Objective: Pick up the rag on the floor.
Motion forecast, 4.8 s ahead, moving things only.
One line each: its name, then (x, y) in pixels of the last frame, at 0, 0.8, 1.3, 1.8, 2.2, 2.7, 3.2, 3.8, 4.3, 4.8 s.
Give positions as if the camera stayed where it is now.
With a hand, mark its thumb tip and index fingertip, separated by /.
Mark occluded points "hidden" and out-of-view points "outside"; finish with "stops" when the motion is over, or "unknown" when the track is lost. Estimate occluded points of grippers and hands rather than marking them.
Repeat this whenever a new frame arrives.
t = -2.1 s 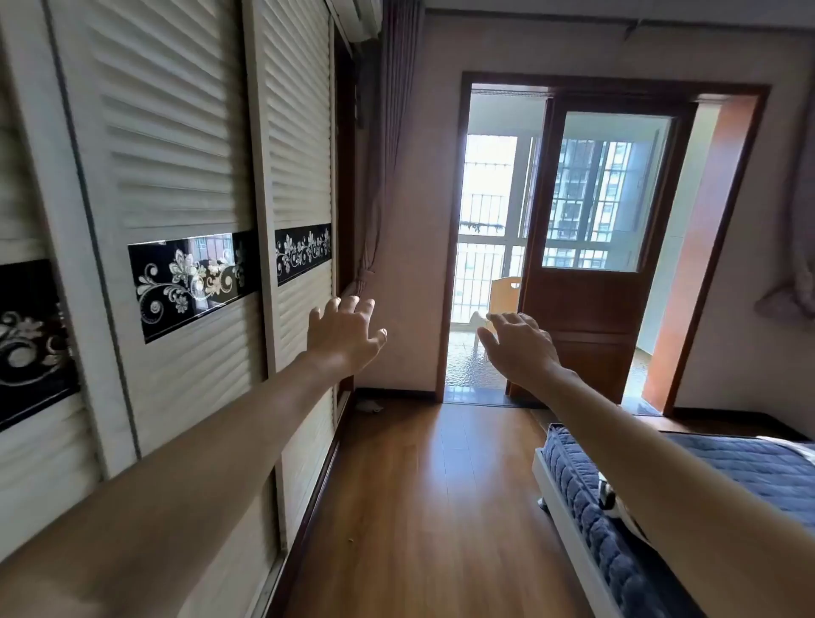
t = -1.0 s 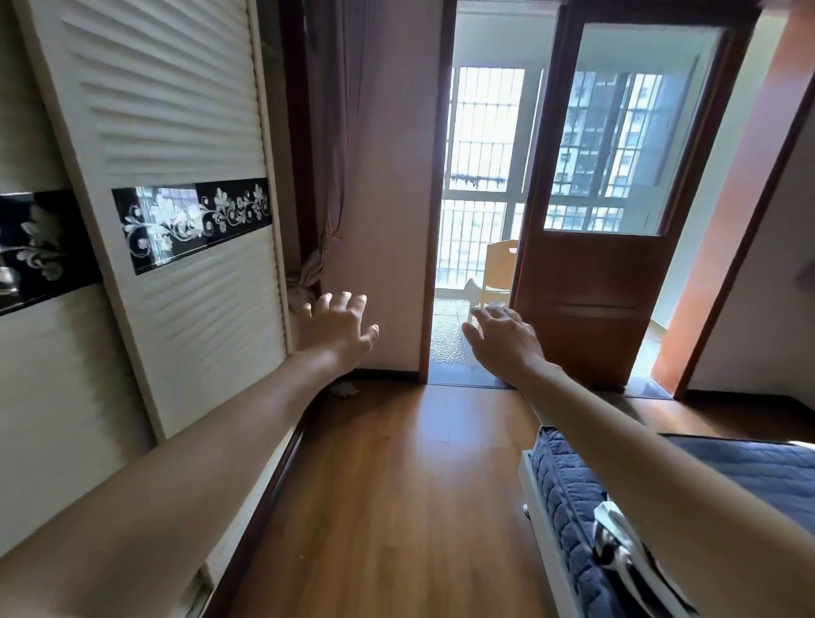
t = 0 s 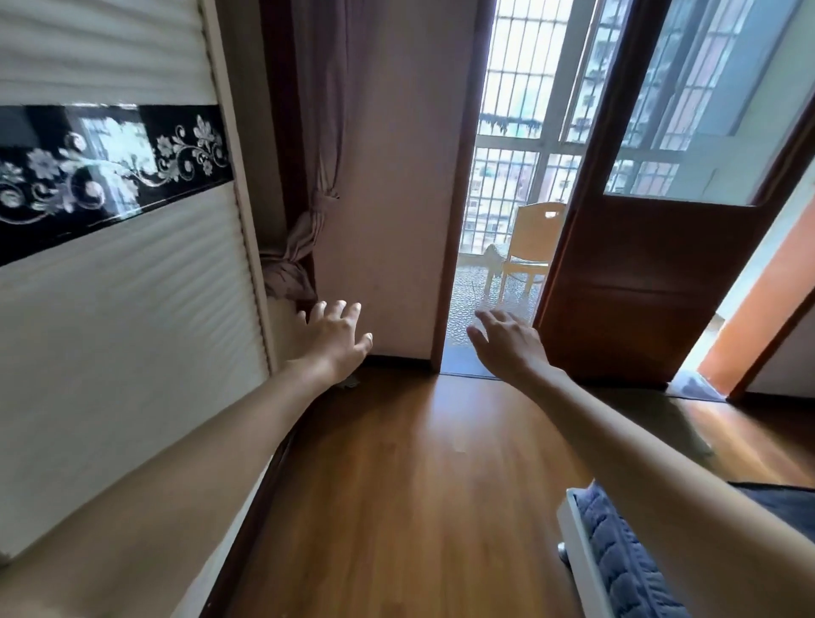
gray cloth rag: (349, 381) (349, 381) (349, 381) (349, 381) (349, 381) (349, 381) (349, 381) (349, 381) (342, 381) (358, 338)
left hand: (369, 331)/(355, 297) (385, 286)/(373, 271) (363, 273)/(355, 261) (350, 267)/(341, 259) (343, 273)/(334, 269) (334, 314)/(326, 311) (339, 363)/(331, 361) (335, 389)/(327, 387) (332, 391)/(323, 389) (344, 340)/(336, 342)
right hand: (469, 324)/(477, 312) (446, 278)/(448, 273) (410, 267)/(412, 266) (393, 259)/(393, 256) (378, 264)/(378, 263) (365, 302)/(365, 300) (361, 350)/(360, 344) (339, 383)/(339, 373) (343, 383)/(340, 379) (361, 334)/(361, 331)

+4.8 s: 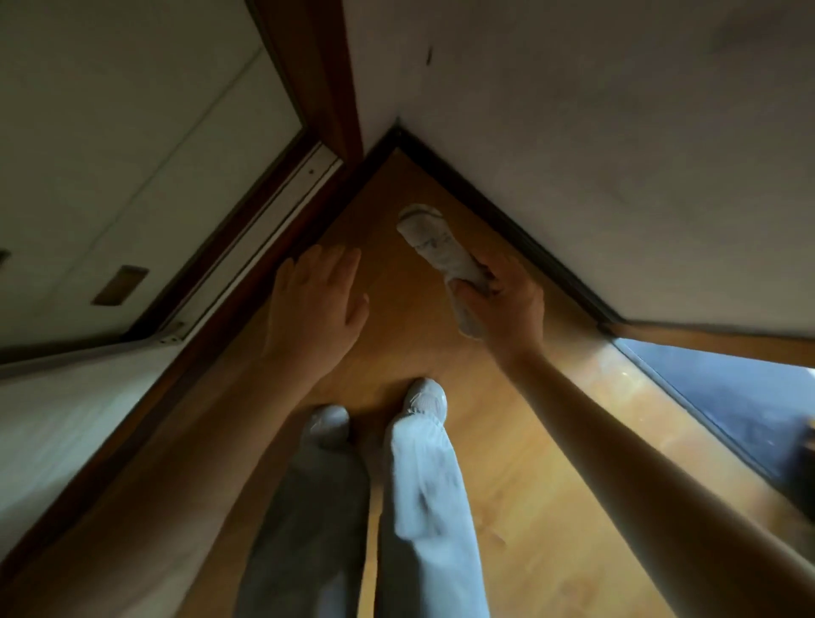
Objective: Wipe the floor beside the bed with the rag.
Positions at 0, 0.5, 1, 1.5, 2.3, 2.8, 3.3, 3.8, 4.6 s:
gray cloth rag: (448, 259) (712, 514) hidden hidden hidden hidden hidden hidden hidden
left hand: (362, 294)/(346, 258) outside/(411, 387) unknown
right hand: (455, 283)/(466, 259) outside unknown

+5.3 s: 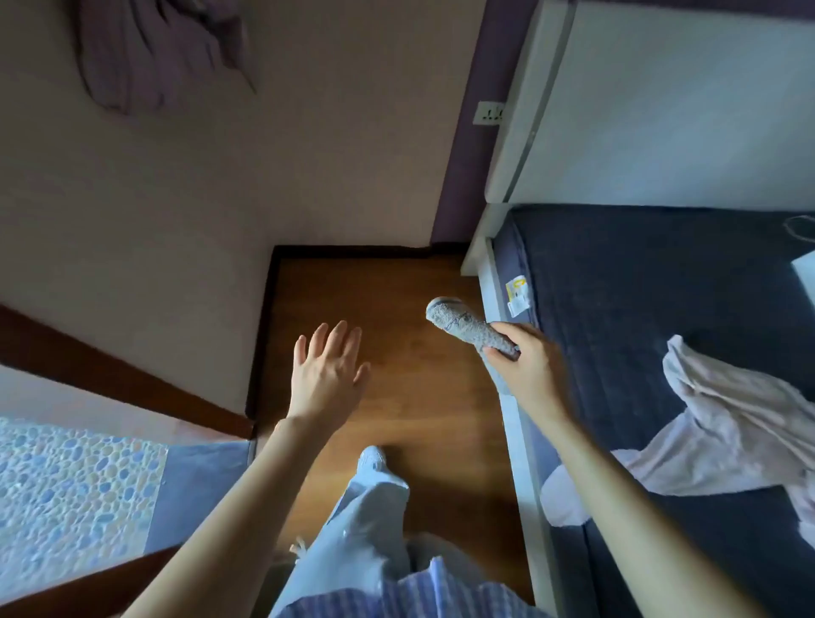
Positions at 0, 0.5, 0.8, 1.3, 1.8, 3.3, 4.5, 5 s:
gray cloth rag: (471, 331) (465, 219) (451, 197) (423, 231) (419, 270) (432, 267) (439, 268) (443, 265)
left hand: (361, 375)/(351, 338) (386, 246)/(371, 239) (387, 229)/(371, 219) (374, 256)/(361, 244) (379, 300)/(372, 288) (400, 305)/(391, 287) stops
right hand: (488, 350)/(488, 330) (479, 231)/(477, 217) (462, 205)/(460, 196) (429, 236)/(430, 230) (423, 275)/(425, 268) (429, 273)/(429, 263) (434, 277)/(425, 266) (438, 269)/(437, 265)

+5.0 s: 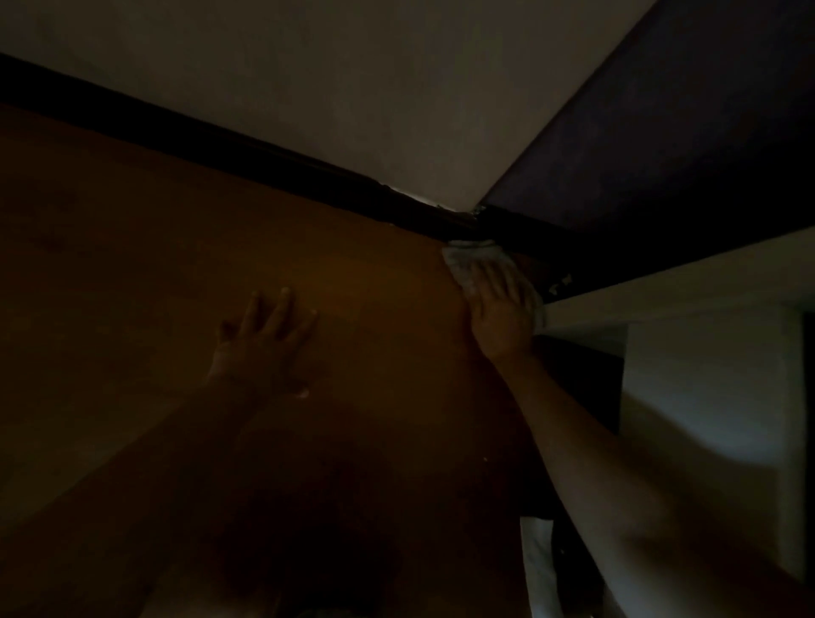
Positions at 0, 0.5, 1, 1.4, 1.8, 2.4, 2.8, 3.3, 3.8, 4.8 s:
gray cloth rag: (493, 280) (492, 283) (491, 283) (500, 275) (493, 281) (399, 253) (341, 232) (380, 246) (457, 270) (338, 229)
left hand: (312, 390)/(316, 306) (312, 390)/(315, 306) (315, 387)/(315, 307) (312, 380)/(310, 320) (314, 386)/(309, 320) (314, 389)/(310, 319) (301, 390)/(294, 333) (297, 397)/(292, 339) (297, 404)/(293, 346) (292, 403)/(292, 342)
right hand: (475, 291)/(474, 270) (466, 288)/(470, 260) (458, 285)/(471, 255) (480, 279)/(486, 256) (459, 280)/(474, 259) (383, 276)/(372, 251) (319, 258)/(308, 234) (356, 270)/(344, 250) (435, 292)/(423, 268) (318, 255)/(309, 230)

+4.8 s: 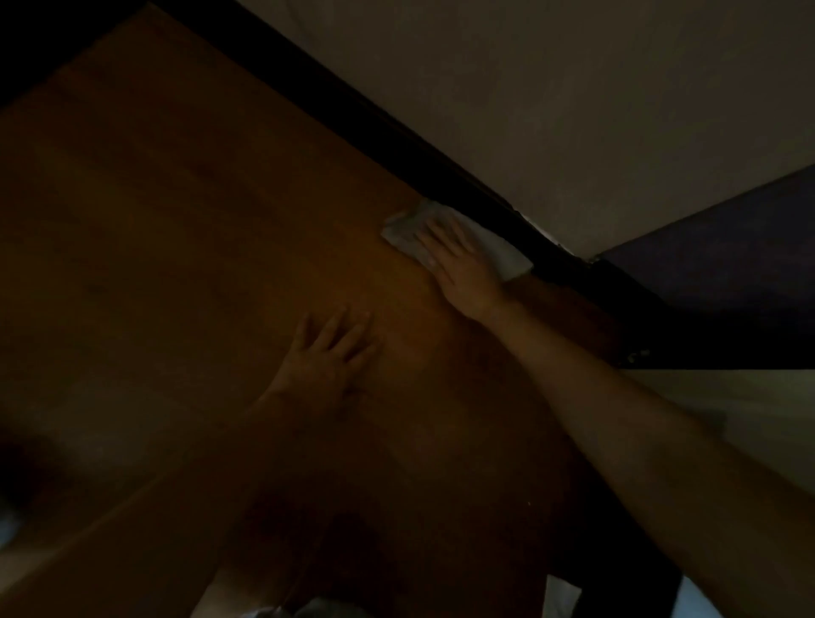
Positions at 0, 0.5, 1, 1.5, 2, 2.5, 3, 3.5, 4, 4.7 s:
gray cloth rag: (453, 240) (481, 259) (331, 159) (301, 135) (398, 205) (389, 213) (270, 117) (315, 147) (262, 113) (181, 52)
left hand: (368, 388)/(387, 331) (349, 343)/(355, 291) (247, 321)/(221, 270) (248, 320)/(228, 284) (248, 321)/(227, 277) (248, 321)/(221, 267) stops
right hand: (429, 257)/(424, 233) (452, 274)/(449, 251) (307, 175)/(303, 147) (277, 153)/(278, 130) (366, 218)/(371, 201) (362, 232)/(362, 200) (242, 131)/(245, 104) (284, 162)/(284, 140) (231, 119)/(235, 91) (140, 58)/(141, 42)

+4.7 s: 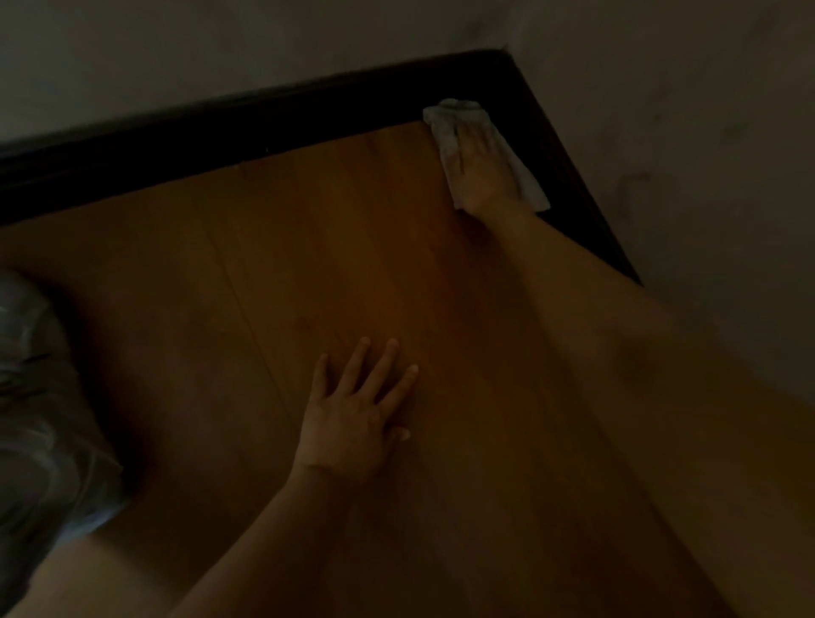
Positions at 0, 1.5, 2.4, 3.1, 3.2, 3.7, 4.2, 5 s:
gray cloth rag: (479, 154) (455, 156) (411, 146) (449, 133) (428, 136) (447, 131) (483, 198) (580, 364)
right hand: (449, 148)/(449, 131) (420, 149)/(430, 128) (396, 172)/(391, 140) (420, 158)/(434, 122) (401, 165)/(412, 128) (429, 153)/(440, 120) (459, 219)/(477, 190) (548, 384)/(575, 352)

